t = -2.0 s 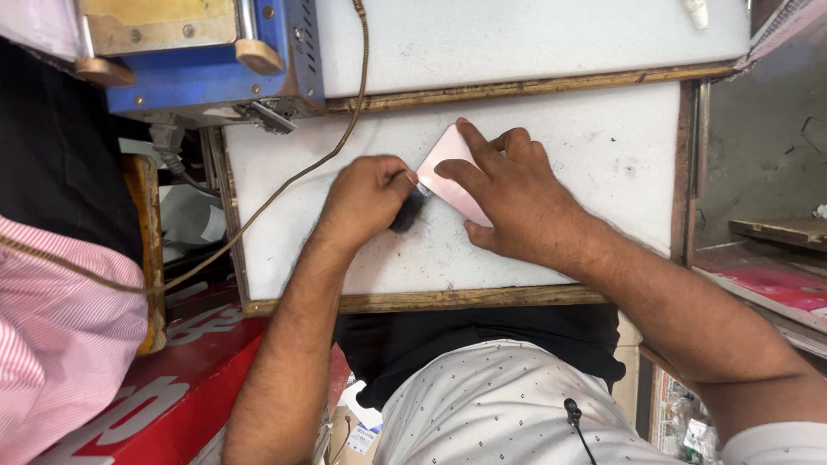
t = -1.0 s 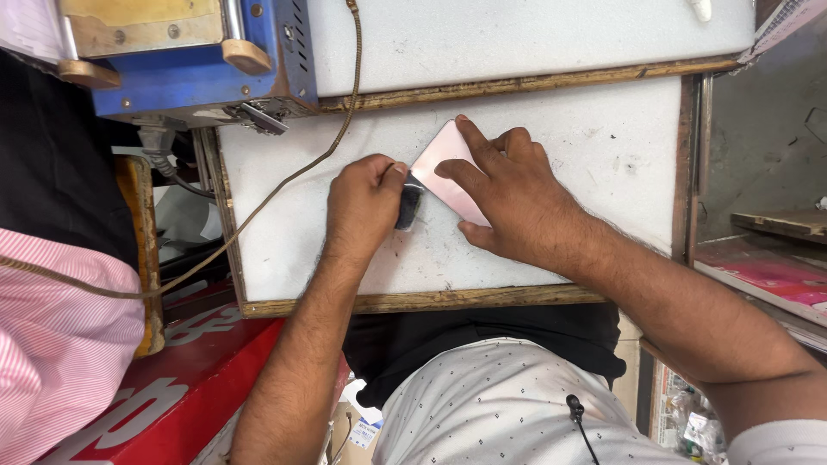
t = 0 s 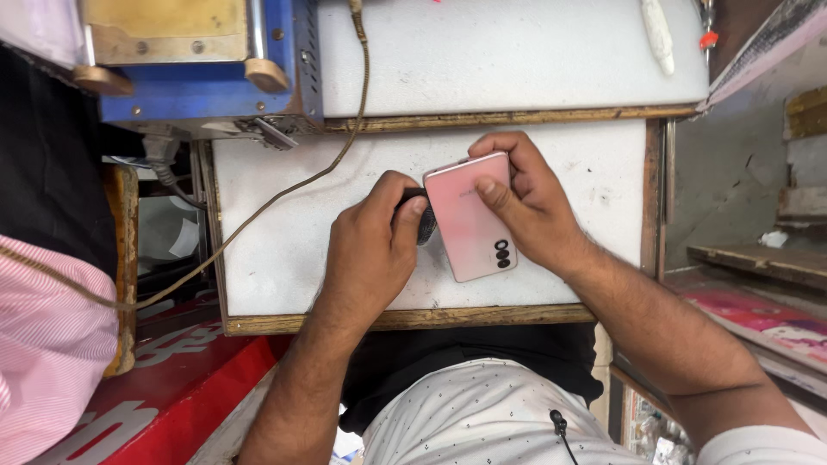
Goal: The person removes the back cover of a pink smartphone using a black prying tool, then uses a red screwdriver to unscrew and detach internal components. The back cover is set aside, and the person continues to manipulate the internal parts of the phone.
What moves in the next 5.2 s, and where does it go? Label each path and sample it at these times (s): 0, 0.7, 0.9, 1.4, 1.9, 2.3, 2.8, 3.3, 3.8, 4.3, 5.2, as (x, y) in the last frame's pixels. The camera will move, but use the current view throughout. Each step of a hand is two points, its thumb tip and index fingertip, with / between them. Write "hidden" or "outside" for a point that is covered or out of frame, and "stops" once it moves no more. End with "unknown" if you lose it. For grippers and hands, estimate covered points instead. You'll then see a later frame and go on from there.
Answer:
pink smartphone: (470, 217) (455, 226) (456, 224) (460, 228) (463, 227) (463, 234) (465, 231) (468, 231) (474, 250) (476, 242) (484, 265)
pink phone back cover with grey inside: (470, 220) (455, 228) (456, 227) (460, 230) (463, 230) (462, 234) (464, 231) (467, 230) (470, 251) (476, 243) (484, 270)
flat black prying card: (421, 216) (415, 182) (412, 181) (418, 181) (414, 200) (396, 234) (411, 203) (425, 187) (398, 231) (397, 231) (435, 261)
left hand: (421, 201)/(416, 201) (415, 180)/(410, 182) (410, 177)/(408, 177) (415, 172)/(412, 179) (422, 179)/(408, 187) (406, 208)/(401, 206) (411, 188)/(408, 193) (428, 173)/(427, 179) (407, 206)/(405, 205) (407, 211)/(407, 211) (423, 273)/(427, 254)
right hand: (480, 182)/(474, 154) (476, 199)/(473, 170) (474, 198)/(473, 167) (471, 200)/(470, 169) (470, 195)/(464, 165) (455, 251)/(473, 165) (458, 260)/(478, 186) (458, 258)/(478, 185) (471, 289)/(447, 215) (521, 279)/(520, 198) (521, 281)/(537, 262)

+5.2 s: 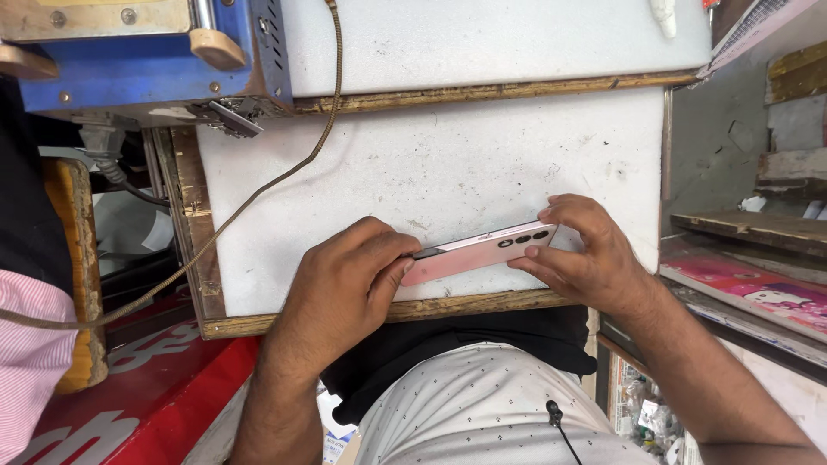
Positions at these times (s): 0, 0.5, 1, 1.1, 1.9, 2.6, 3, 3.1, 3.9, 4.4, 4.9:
pink smartphone: (476, 252) (469, 227) (473, 167) (480, 160) (556, 162) (535, 175) (538, 173) (541, 184) (548, 184) (546, 172) (545, 171)
pink phone back cover with grey inside: (476, 257) (465, 230) (473, 174) (478, 174) (529, 189) (520, 201) (522, 201) (535, 210) (541, 214) (540, 201) (538, 200)
flat black prying card: (424, 253) (409, 205) (443, 143) (465, 130) (522, 157) (464, 191) (469, 190) (468, 207) (470, 212) (433, 209) (438, 215)
left hand: (412, 266)/(415, 246) (388, 198)/(392, 183) (430, 159)/(431, 126) (445, 155)/(447, 122) (501, 171)/(498, 153) (445, 197)/(446, 187) (452, 200)/(454, 189) (446, 207)/(449, 198) (458, 213)/(459, 202) (422, 214)/(426, 199) (436, 219)/(437, 208)
right hand: (515, 267)/(532, 249) (461, 258)/(464, 201) (453, 207)/(489, 121) (467, 194)/(506, 116) (573, 186)/(567, 170) (570, 199)/(561, 191) (574, 199)/(564, 191) (577, 211)/(567, 200) (586, 220)/(573, 205) (607, 199)/(594, 186) (619, 199)/(604, 186)

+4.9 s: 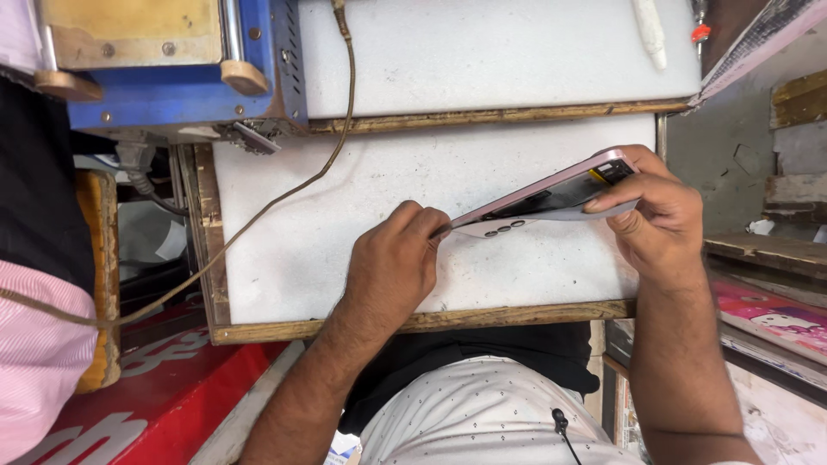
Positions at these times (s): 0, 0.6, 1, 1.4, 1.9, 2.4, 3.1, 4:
pink smartphone: (543, 191) (496, 197) (476, 209) (471, 209) (479, 218) (475, 230) (461, 191) (506, 168)
pink phone back cover with grey inside: (536, 218) (496, 215) (468, 223) (465, 227) (468, 240) (467, 253) (450, 220) (440, 205)
flat black prying card: (442, 231) (453, 215) (419, 225) (391, 236) (336, 186) stops
left hand: (441, 236)/(442, 225) (392, 214)/(411, 193) (392, 241)/(401, 218) (386, 244)/(394, 227) (323, 224)/(293, 209) (446, 250)/(457, 246) (429, 221)/(448, 213) (411, 189)/(433, 181)
right hand: (612, 218)/(598, 206) (538, 217)/(528, 208) (495, 231)/(488, 214) (493, 235)/(485, 220) (500, 252)/(484, 238) (509, 258)/(495, 245) (517, 218)/(487, 214) (550, 196)/(569, 191)

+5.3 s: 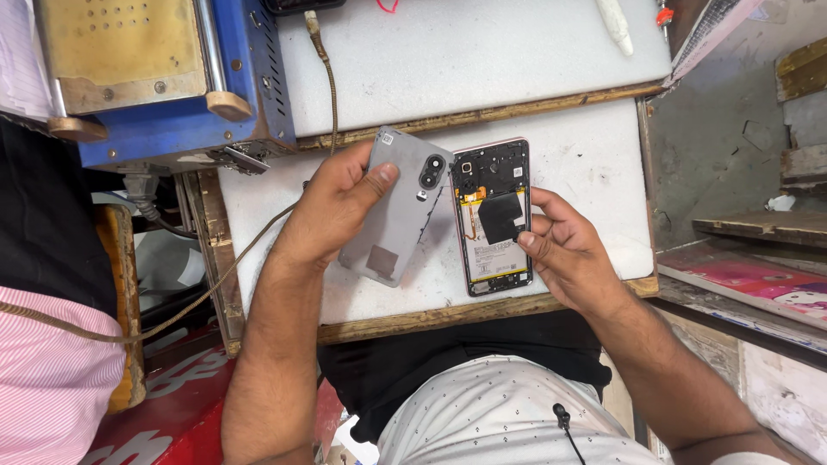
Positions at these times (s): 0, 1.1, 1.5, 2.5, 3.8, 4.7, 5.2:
pink smartphone: (494, 217) (482, 222) (506, 209) (467, 224) (455, 227) (472, 228) (472, 228)
pink phone back cover with grey inside: (397, 207) (326, 221) (390, 218) (355, 202) stops
red screwdriver: hidden hidden hidden hidden hidden (410, 205) (464, 195)
left hand: (392, 171)/(408, 169) (329, 183)/(338, 180) (404, 199)/(385, 172) (464, 272)/(461, 197) (437, 258)/(423, 212) (424, 213)/(387, 172) (479, 200)/(467, 172)
right hand: (524, 236)/(511, 195) (517, 234)/(505, 198) (525, 239)/(524, 191) (519, 218)/(519, 202) outside (544, 209)/(546, 197) (582, 197)/(577, 191)

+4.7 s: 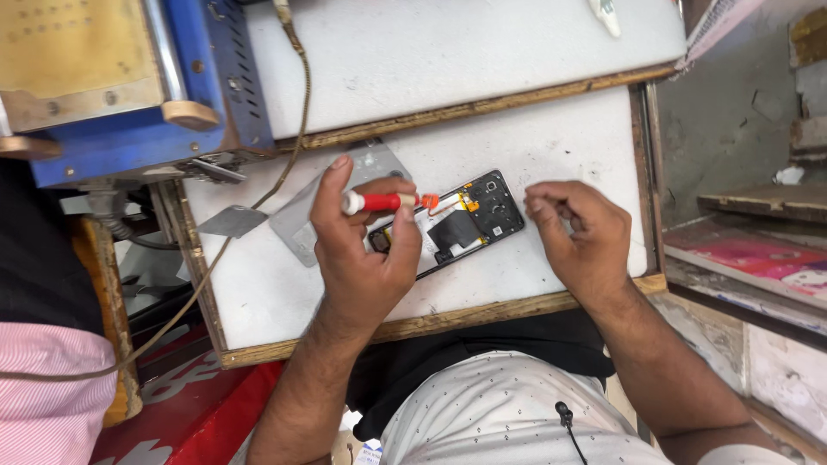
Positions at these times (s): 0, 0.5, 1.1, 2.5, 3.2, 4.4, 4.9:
pink smartphone: (450, 226) (450, 226) (450, 226) (466, 228) (464, 228) (438, 234) (443, 241)
red screwdriver: (390, 203) (451, 188) (471, 175) hidden hidden hidden (300, 257)
left hand: (405, 210)/(362, 171) (464, 193)/(448, 165) (489, 186)/(491, 167) (446, 192)/(482, 169) (463, 185)/(476, 152) (368, 242)/(363, 206) (328, 250)/(280, 224)
right hand: (534, 199)/(535, 187) (574, 186)/(567, 180) (563, 192)/(554, 186) (491, 228)/(486, 220) (502, 208)/(493, 183) (463, 203)/(465, 188) (481, 209)/(473, 179)

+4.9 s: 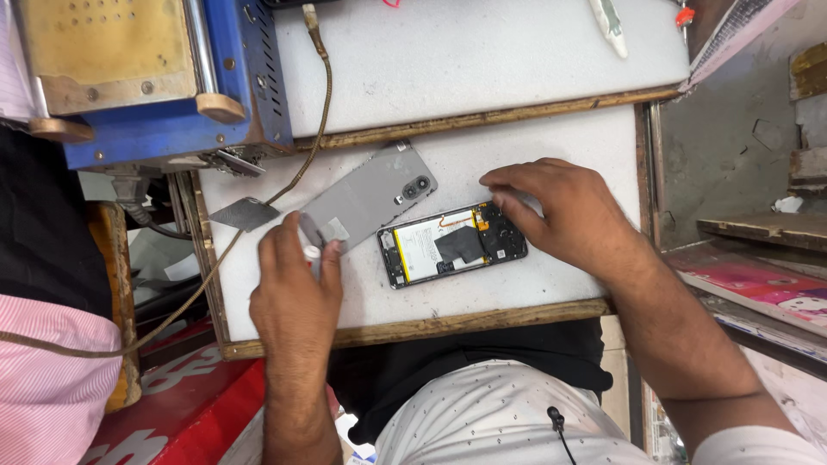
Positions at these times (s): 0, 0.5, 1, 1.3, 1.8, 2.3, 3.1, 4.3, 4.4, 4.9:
pink smartphone: (452, 244) (446, 256) (481, 247) stops
red screwdriver: (311, 254) (358, 228) (396, 236) (473, 220) (475, 219) (456, 229) (427, 243) (447, 219) (457, 213) (479, 218)
left hand: (339, 248)/(294, 221) (379, 228)/(347, 192) (409, 234)/(376, 206) (483, 225)/(473, 198) (482, 222)/(472, 201) (506, 231)/(498, 204) (400, 244)/(410, 198) (467, 213)/(448, 198) (483, 218)/(459, 182) (500, 228)/(485, 192)
right hand: (491, 214)/(484, 184) (481, 287)/(448, 230) (492, 217)/(491, 206) (504, 204)/(500, 193) (502, 216)/(500, 201) (506, 222)/(503, 204) (508, 208)/(505, 196) (512, 189)/(515, 177) (510, 197)/(510, 184) (505, 212)/(503, 196)

